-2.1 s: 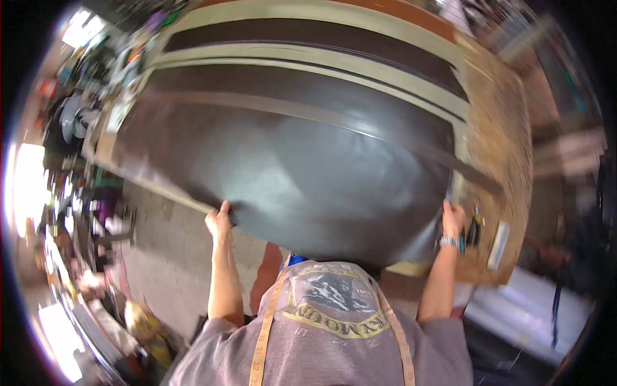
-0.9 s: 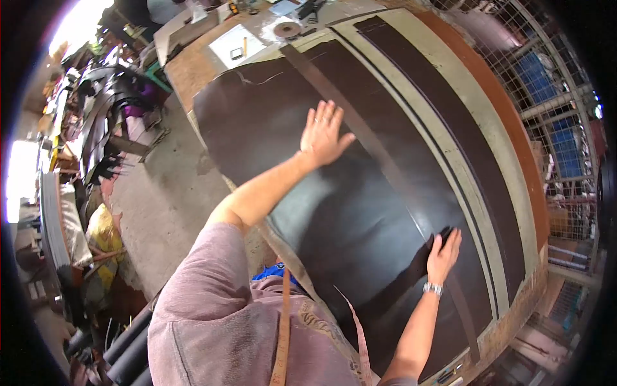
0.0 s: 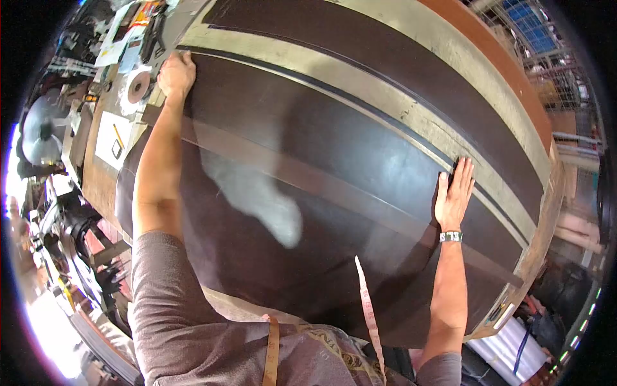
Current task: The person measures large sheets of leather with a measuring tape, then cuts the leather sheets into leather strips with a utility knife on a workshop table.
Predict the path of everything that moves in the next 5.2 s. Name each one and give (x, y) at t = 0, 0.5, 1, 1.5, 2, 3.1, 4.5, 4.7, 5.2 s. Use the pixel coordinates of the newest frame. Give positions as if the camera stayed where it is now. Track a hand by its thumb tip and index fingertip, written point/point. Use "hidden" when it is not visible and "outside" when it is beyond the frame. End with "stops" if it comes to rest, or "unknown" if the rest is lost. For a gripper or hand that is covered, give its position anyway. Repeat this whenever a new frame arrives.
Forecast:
large dark brown leather sheet: (313, 188) (346, 221) (372, 212) (381, 218) (378, 224) (386, 227) (349, 196) (349, 180) (319, 176)
left hand: (188, 52)/(179, 59) (182, 51)/(166, 59) (444, 176)/(417, 147) (449, 176)/(424, 148) (444, 173)/(422, 146) (442, 167)/(419, 140) (474, 275)/(478, 254) (448, 284)/(456, 262) (311, 157)/(285, 120)
right hand: (443, 173)/(465, 157) (443, 179)/(465, 164) (516, 228)/(522, 224) (520, 249)/(519, 251) (518, 248)/(518, 251) (523, 240)/(521, 247) (517, 236)/(523, 238) (514, 235)/(521, 237) (383, 206)/(399, 178)

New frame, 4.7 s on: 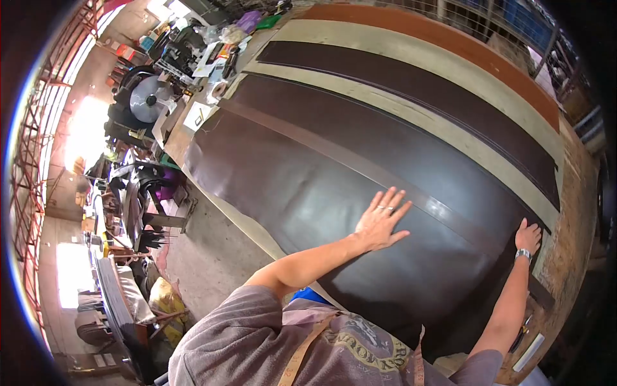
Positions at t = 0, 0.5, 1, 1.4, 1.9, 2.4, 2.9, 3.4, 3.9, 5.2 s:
large dark brown leather sheet: (371, 193) (341, 182) (338, 194) (402, 217) stops
left hand: (407, 232)/(408, 199) (289, 116)/(280, 100) (261, 81)/(245, 74) (300, 129)/(296, 104) (345, 176)/(344, 146) (351, 171)/(346, 146) (410, 207)/(406, 179) (514, 287)/(520, 261) (514, 286)/(519, 262) (311, 142)/(303, 128)
right hand: (525, 219)/(538, 226) (328, 141)/(340, 124) (325, 138)/(342, 122) (323, 165)/(342, 148) (346, 222)/(373, 210) (360, 233)/(386, 223) (496, 350)/(503, 346) (495, 354)/(499, 356) (490, 350)/(493, 352) (516, 324)/(525, 319)

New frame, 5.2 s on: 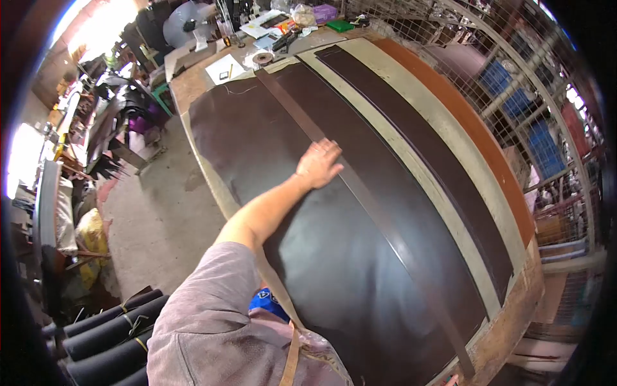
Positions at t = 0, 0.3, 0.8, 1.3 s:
teal utility knife: hidden (421, 231) (284, 64) (283, 64)
left hand: (341, 167)/(339, 149) (278, 94)/(268, 82) (276, 94)/(262, 79) (278, 95)/(262, 78)
right hand: (451, 379)/(456, 378) (412, 215)/(412, 220) (268, 63)/(273, 69) (266, 64)/(270, 69)

